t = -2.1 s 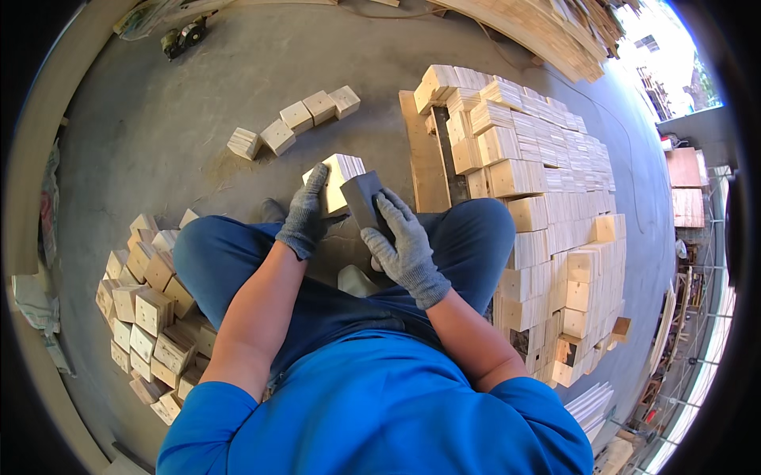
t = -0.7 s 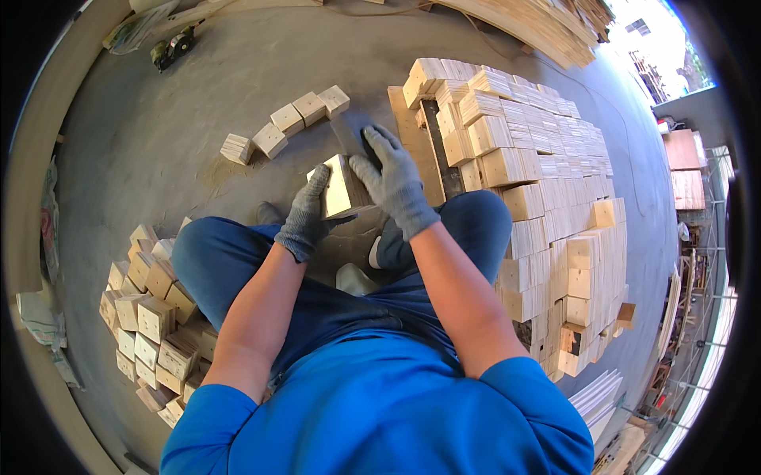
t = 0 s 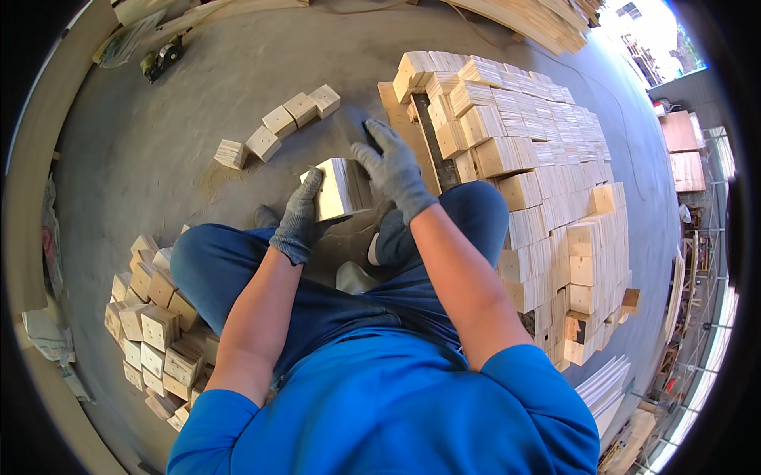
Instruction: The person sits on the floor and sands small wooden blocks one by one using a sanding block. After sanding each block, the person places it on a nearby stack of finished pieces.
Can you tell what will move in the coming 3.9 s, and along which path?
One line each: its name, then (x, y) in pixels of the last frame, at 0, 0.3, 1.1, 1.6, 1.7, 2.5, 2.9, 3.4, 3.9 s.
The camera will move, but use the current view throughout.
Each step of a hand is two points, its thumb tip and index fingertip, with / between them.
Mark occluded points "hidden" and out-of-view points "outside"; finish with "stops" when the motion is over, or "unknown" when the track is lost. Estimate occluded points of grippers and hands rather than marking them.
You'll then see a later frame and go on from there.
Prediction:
light wooden block: (337, 188) (330, 183) (350, 186) (349, 175) (349, 175) (316, 163) (316, 167) (307, 169) (310, 172)
dark sanding block: (357, 131) (383, 175) (369, 213) (375, 190) (377, 189) (356, 186) (359, 188) (347, 175) (345, 183)
left hand: (312, 170)/(335, 170) (302, 165)/(326, 165) (333, 195)/(327, 168) (320, 180)/(319, 163) (319, 176)/(323, 162) (289, 164)/(313, 149) (286, 159)/(316, 149) (288, 161)/(310, 158) (289, 162)/(313, 158)
right hand: (358, 151)/(371, 126) (387, 171)/(385, 165) (382, 186)/(361, 187) (388, 180)/(371, 177) (391, 179)/(372, 175) (365, 186)/(359, 176) (357, 195)/(363, 180) (344, 200)/(360, 170) (345, 210)/(360, 175)

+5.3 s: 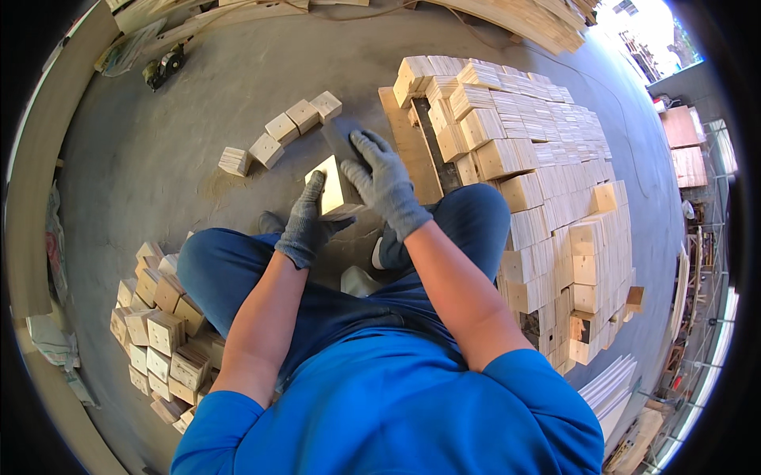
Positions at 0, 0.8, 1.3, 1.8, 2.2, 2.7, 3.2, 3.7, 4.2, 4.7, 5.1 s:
light wooden block: (333, 186) (320, 186) (331, 190) (339, 191) (319, 183) (320, 184) (333, 188) (331, 191) (321, 185) (344, 201) (345, 201)
dark sanding block: (344, 145) (347, 173) (351, 143) (366, 144) (352, 190) (353, 197) (389, 166) (373, 182) (384, 193) (358, 185) (369, 190)
left hand: (317, 173)/(339, 174) (300, 174)/(326, 171) (310, 173)/(335, 171) (314, 176)/(339, 179) (293, 172)/(323, 169) (296, 171)/(322, 171) (301, 173)/(332, 169) (310, 176)/(329, 177) (328, 184)/(313, 165) (359, 223)/(334, 180) (356, 225)/(326, 178)
right hand: (347, 164)/(358, 135) (349, 205)/(357, 170) (352, 166)/(362, 136) (358, 169)/(367, 140) (355, 222)/(360, 186) (356, 230)/(362, 193) (392, 162)/(389, 157) (382, 176)/(372, 174) (393, 190)/(390, 184) (366, 207)/(373, 178) (375, 207)/(380, 183)

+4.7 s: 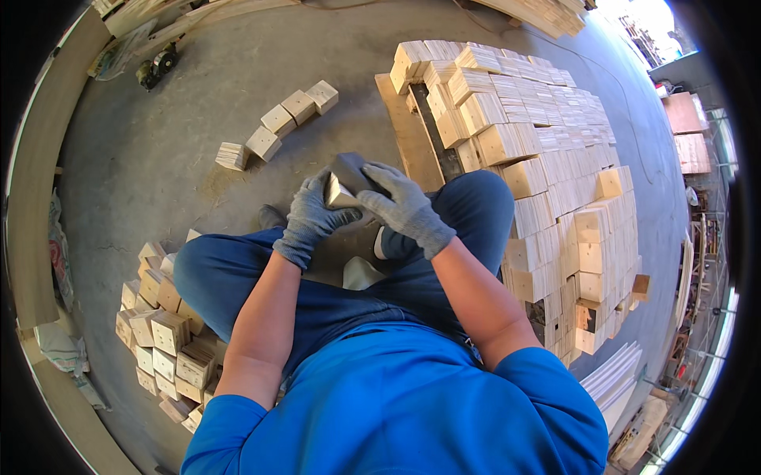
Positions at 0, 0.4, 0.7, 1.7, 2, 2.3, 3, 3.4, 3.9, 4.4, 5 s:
light wooden block: (341, 191) (342, 191) (340, 195) (322, 175) (319, 183) (316, 182) (316, 181) (312, 180) (318, 183) (322, 183) (326, 179)
dark sanding block: (354, 175) (366, 180) (326, 164) (380, 165) (371, 174) (360, 156) (352, 154) (365, 165) (386, 146) (358, 159) (376, 178)
left hand: (358, 213)/(330, 171) (354, 215)/(322, 169) (363, 215)/(337, 172) (331, 192)/(302, 159) (324, 183)/(305, 162) (321, 179)/(309, 166) (309, 174)/(310, 170) (301, 172)/(305, 170) (303, 174)/(307, 171) (307, 178)/(313, 168) (322, 177)/(304, 158)
right hand: (362, 198)/(369, 167) (372, 197)/(378, 172) (336, 187)/(338, 153) (385, 175)/(388, 162) (376, 181)/(380, 170) (366, 163)/(368, 148) (356, 170)/(365, 148) (364, 185)/(377, 161) (379, 173)/(390, 145) (364, 180)/(376, 151) (384, 179)/(384, 169)

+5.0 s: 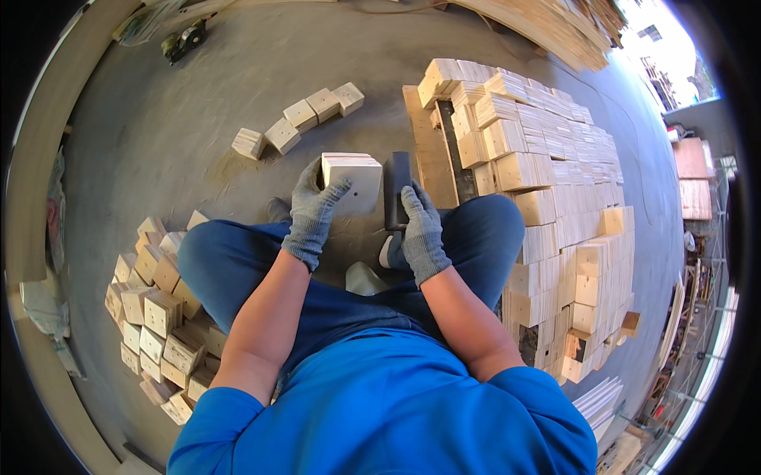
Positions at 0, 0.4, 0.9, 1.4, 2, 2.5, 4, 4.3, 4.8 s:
light wooden block: (352, 182) (361, 182) (372, 193) (362, 186) (355, 180) (355, 179) (344, 172) (329, 170) (346, 176)
dark sanding block: (398, 189) (396, 191) (387, 226) (387, 168) (403, 144) (394, 155) (400, 142) (352, 162) (373, 138)
left hand: (349, 179)/(332, 157) (359, 185)/(339, 161) (352, 186)/(345, 170) (330, 171)/(366, 169) (329, 169)/(352, 169) (327, 168)/(353, 167) (315, 163)/(340, 164) (313, 164)/(337, 161) (320, 168)/(342, 169)
right hand: (407, 190)/(407, 181) (405, 189)/(401, 185) (395, 194)/(383, 189) (392, 181)/(393, 171) (396, 162)/(413, 140) (394, 185)/(407, 151) (385, 160)/(405, 138) (352, 195)/(366, 161) (367, 168)/(386, 138)

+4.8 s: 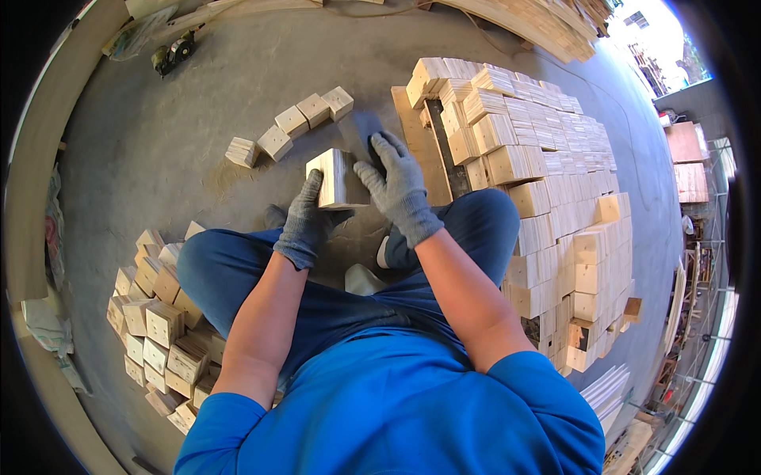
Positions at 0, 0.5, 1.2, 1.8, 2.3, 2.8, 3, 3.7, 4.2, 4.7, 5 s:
light wooden block: (338, 178) (341, 177) (331, 177) (317, 173) (327, 169) (316, 173) (321, 173) (349, 170) (424, 146) (598, 183) (598, 203)
dark sanding block: (361, 139) (368, 138) (354, 144) (333, 166) (389, 182) (489, 132) (516, 129) (521, 146) stops
left hand: (311, 172)/(334, 172) (314, 172)/(336, 174) (305, 171)/(330, 169) (299, 168)/(326, 164) (296, 166)/(321, 164) (287, 170)/(309, 165) (291, 169)/(311, 167) (324, 166)/(339, 167) (332, 165)/(337, 158) (338, 195)/(337, 191) (330, 220)/(321, 209)
right hand: (357, 169)/(374, 139) (361, 161)/(375, 136) (358, 173)/(372, 142) (343, 200)/(349, 164) (386, 204)/(401, 177) (478, 151)/(500, 135) (504, 141)/(525, 126) (433, 166)/(460, 140) (424, 167)/(459, 132) (589, 190)/(615, 172) (593, 210)/(616, 197)

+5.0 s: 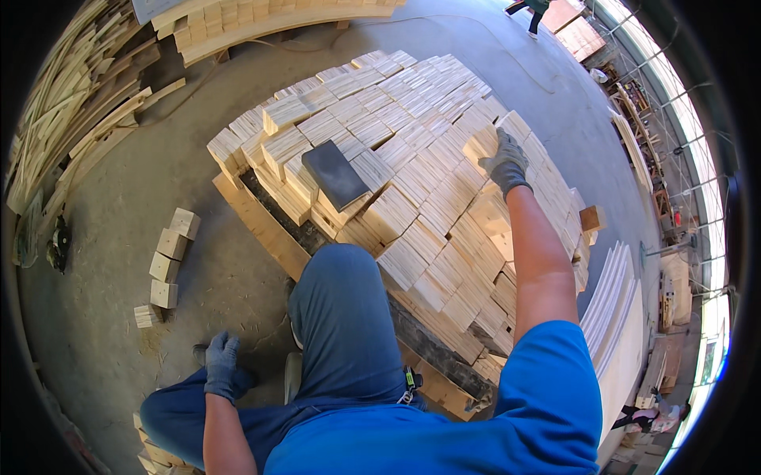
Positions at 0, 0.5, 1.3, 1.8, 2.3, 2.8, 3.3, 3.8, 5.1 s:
right hand: (481, 160)/(501, 126) (493, 165)/(508, 148) (497, 145)/(494, 129) (494, 152)/(496, 132) (479, 187)/(481, 187) (490, 179)/(506, 164) (513, 197)/(510, 164) (515, 198)/(504, 166) (494, 215)/(497, 171)

